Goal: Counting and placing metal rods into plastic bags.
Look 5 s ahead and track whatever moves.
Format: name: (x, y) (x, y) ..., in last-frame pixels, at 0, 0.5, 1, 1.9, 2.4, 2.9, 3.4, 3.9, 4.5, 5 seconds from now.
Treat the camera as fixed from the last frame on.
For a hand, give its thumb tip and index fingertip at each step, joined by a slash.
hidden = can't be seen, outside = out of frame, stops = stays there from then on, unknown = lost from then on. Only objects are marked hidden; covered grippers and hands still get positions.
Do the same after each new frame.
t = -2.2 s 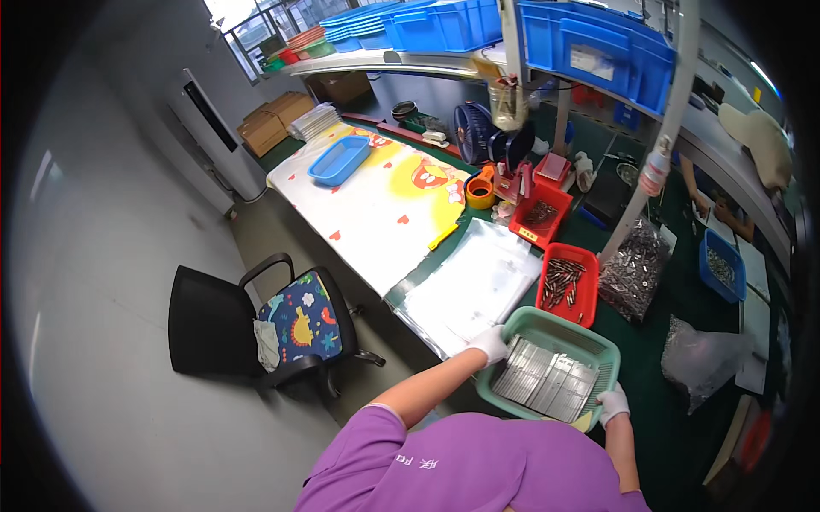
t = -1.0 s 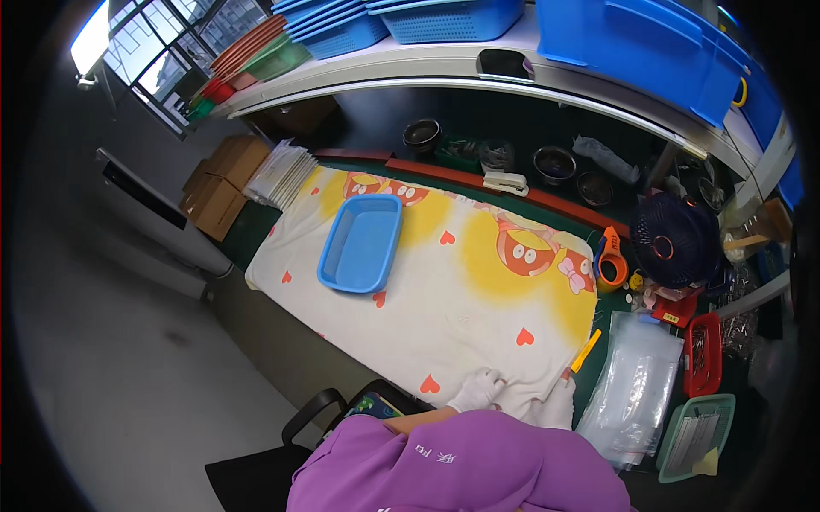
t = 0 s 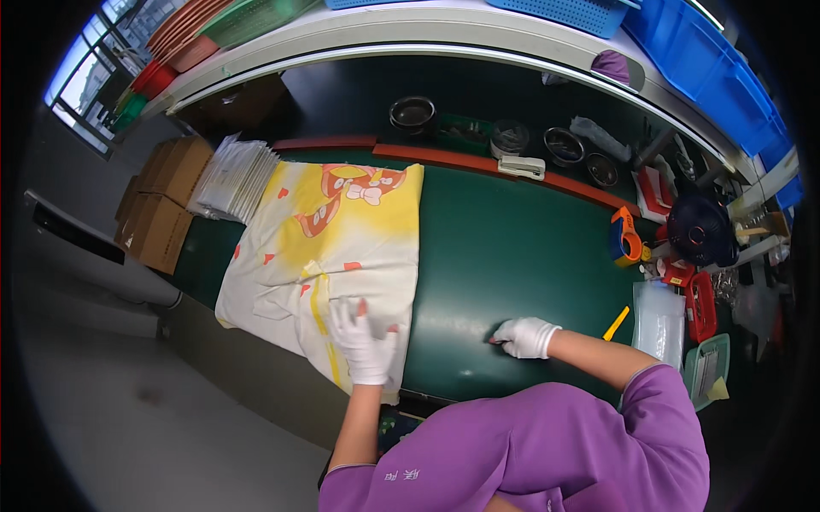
green plastic basket: (707, 371) (707, 371) (707, 371) (700, 366) (697, 381) (645, 355) (494, 300) (493, 300) (487, 306) (487, 306)
white and yellow patterned cloth: (327, 269) (293, 248) (309, 244) stops
yellow paper slip: (717, 389) (717, 389) (717, 389) (716, 386) (717, 394) (685, 360) (547, 274) (564, 263) (581, 269) (581, 269)
bunch of metal rods: hidden hidden hidden hidden hidden hidden hidden hidden (508, 260) (492, 273)
left hand: (389, 327)/(363, 301) (292, 268)/(285, 255) (523, 348)/(533, 321) (680, 338)/(679, 321) (675, 360)/(675, 355) (582, 354)/(575, 348) (433, 322)/(434, 318) (448, 303)/(451, 285) (458, 286)/(454, 277) (453, 278)/(458, 258)
right hand: (504, 345)/(491, 342) (622, 364)/(621, 355) (575, 340)/(582, 324) (682, 389)/(684, 392) (685, 406)/(693, 397) (637, 391)/(648, 373) (524, 317)/(528, 308) (573, 270)/(576, 269) (510, 280)/(513, 256) (496, 297)/(502, 281)

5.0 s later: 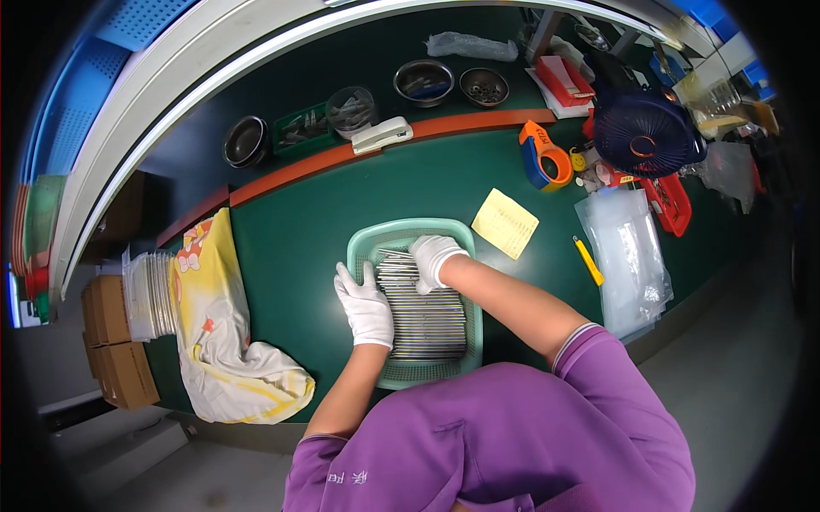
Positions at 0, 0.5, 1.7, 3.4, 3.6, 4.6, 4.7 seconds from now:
bunch of metal rods: (407, 261) (408, 260) (391, 175) (379, 185) stops
bunch of metal rods: hidden hidden hidden (413, 272) (413, 261) (399, 165) (400, 166)
left hand: (369, 289)/(365, 265) (372, 287)/(367, 263) (380, 301)/(380, 291) (380, 299)/(378, 287) (380, 296)/(381, 285) (382, 302)/(381, 294) (382, 302)/(381, 294)
right hand: (423, 285)/(423, 263) (427, 276)/(422, 254) (417, 176)/(407, 169) (433, 287)/(422, 258) (429, 266)/(423, 250) (418, 176)/(407, 162) (419, 178)/(408, 163)

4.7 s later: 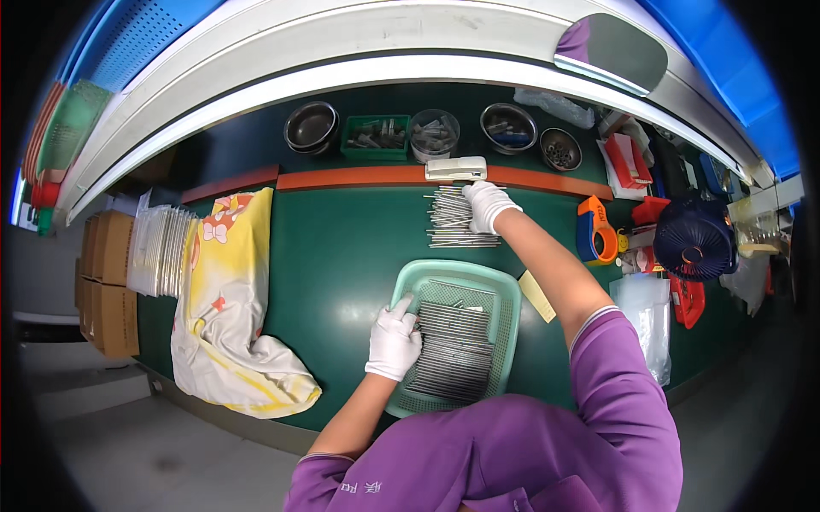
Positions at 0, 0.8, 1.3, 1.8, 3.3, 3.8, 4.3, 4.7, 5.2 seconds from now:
bunch of metal rods: hidden (451, 318) (445, 316) (442, 360) (479, 230) (461, 219) hidden hidden hidden
few metal rods: hidden hidden hidden (458, 330) (458, 330) (458, 330) (449, 328) (448, 335) (441, 338)
left hand: (411, 330)/(412, 323) (410, 324)/(413, 315) (409, 323)/(413, 315) (407, 325)/(412, 316) (405, 311)/(404, 306) (405, 313)/(405, 307) (424, 316)/(422, 309) (438, 337)/(434, 331) (428, 339)/(422, 337)
right hand: (476, 219)/(468, 201) (462, 344)/(458, 296) (448, 323)/(457, 300) (451, 384)/(449, 345) (482, 262)/(482, 242) (478, 237)/(470, 217) (452, 327)/(452, 309) (451, 386)/(451, 351) (447, 359)/(445, 351)

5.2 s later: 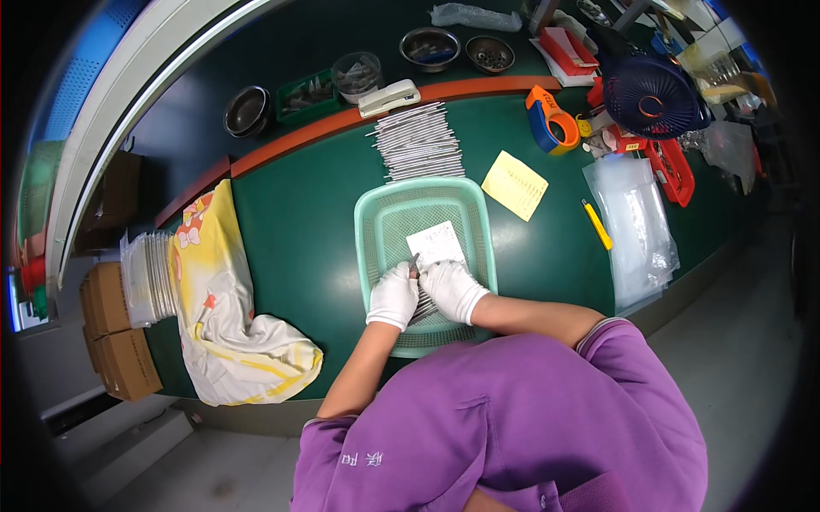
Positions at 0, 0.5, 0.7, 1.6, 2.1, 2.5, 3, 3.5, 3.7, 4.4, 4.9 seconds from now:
green plastic basket: (425, 265) (425, 265) (425, 265) (425, 265) (425, 265) (425, 265) (425, 265) (389, 288) (378, 296) (329, 272) (315, 267)
few metal rods: (414, 262) (331, 283) hidden hidden hidden hidden hidden hidden hidden hidden hidden
bunch of metal rods: (427, 297) (422, 275) (426, 199) (408, 146) (423, 148) hidden hidden hidden hidden hidden hidden
bunch of metal rods: (430, 309) (430, 309) (430, 309) (440, 295) (436, 305) (419, 315) (408, 297) (404, 124) (397, 130) (415, 123) hidden
left hand: (412, 274)/(406, 273) (340, 276)/(347, 273) (401, 284)/(401, 278) (428, 303)/(429, 291) (429, 309)/(423, 304) (429, 326)/(411, 311) (412, 300)/(388, 270) (351, 330)/(342, 311) (343, 334)/(332, 318) (300, 312)/(286, 302) (349, 306)/(342, 303)
right hand: (438, 288)/(434, 281) (446, 280)/(433, 261) (447, 217)/(436, 197) (442, 161)/(431, 142) (441, 284)/(431, 262) (418, 326)/(410, 310) (404, 315)/(402, 306) (417, 127)/(419, 113) (409, 135)/(410, 120) (510, 265)/(505, 256) (543, 324)/(544, 311)

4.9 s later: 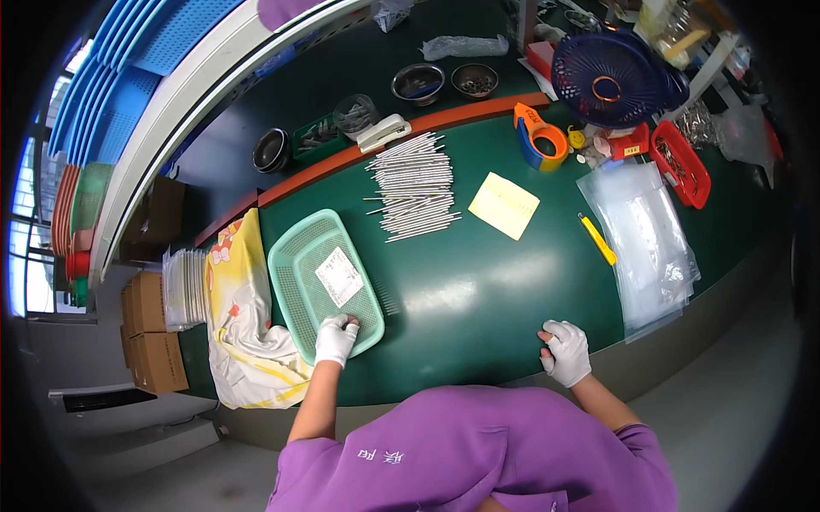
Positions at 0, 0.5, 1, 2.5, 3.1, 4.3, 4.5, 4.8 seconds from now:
green plastic basket: (324, 285) (323, 283) (312, 306) stops
yellow paper slip: (504, 205) (504, 205) (504, 205) (504, 205) (504, 205) (497, 191) (520, 197) (519, 207)
left hand: (356, 324)/(351, 321) (339, 299)/(329, 293) (406, 356)/(403, 349) (429, 310)/(430, 306) (395, 293)/(380, 275) (373, 300)/(346, 281) (397, 297)/(375, 277) (406, 265)/(383, 247)
right hand: (546, 349)/(545, 334) (546, 350)/(546, 336) (555, 341)/(556, 332) (569, 322)/(567, 317) (550, 316)/(558, 307) (502, 207)/(509, 194) (520, 191)/(532, 187) (425, 223)/(427, 200)

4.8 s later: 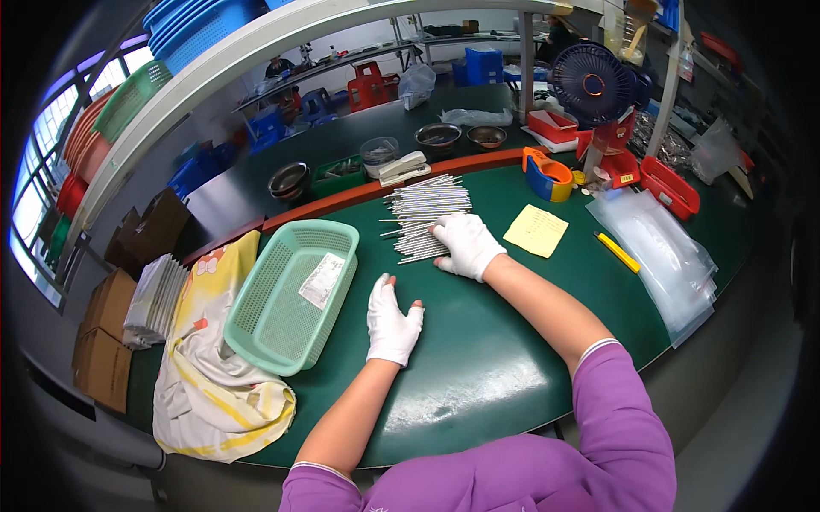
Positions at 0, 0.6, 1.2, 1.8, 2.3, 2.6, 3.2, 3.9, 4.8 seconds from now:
bunch of metal rods: (429, 241) (444, 325) (460, 345) (454, 351) (448, 359) stops
left hand: (415, 305)/(390, 282) (454, 339)/(423, 289) (462, 372)/(426, 321) (419, 348)/(402, 315) (363, 335)/(355, 308) (382, 355)/(385, 326) (395, 347)/(393, 342) (398, 344)/(403, 333) (406, 346)/(405, 335)
right hand: (439, 259)/(442, 234) (447, 336)/(446, 305) (485, 294)/(467, 280) (509, 284)/(482, 277) (516, 276)/(508, 265) (503, 291)/(496, 284) (427, 322)/(422, 318) (429, 329)/(428, 316) (433, 338)/(432, 331)

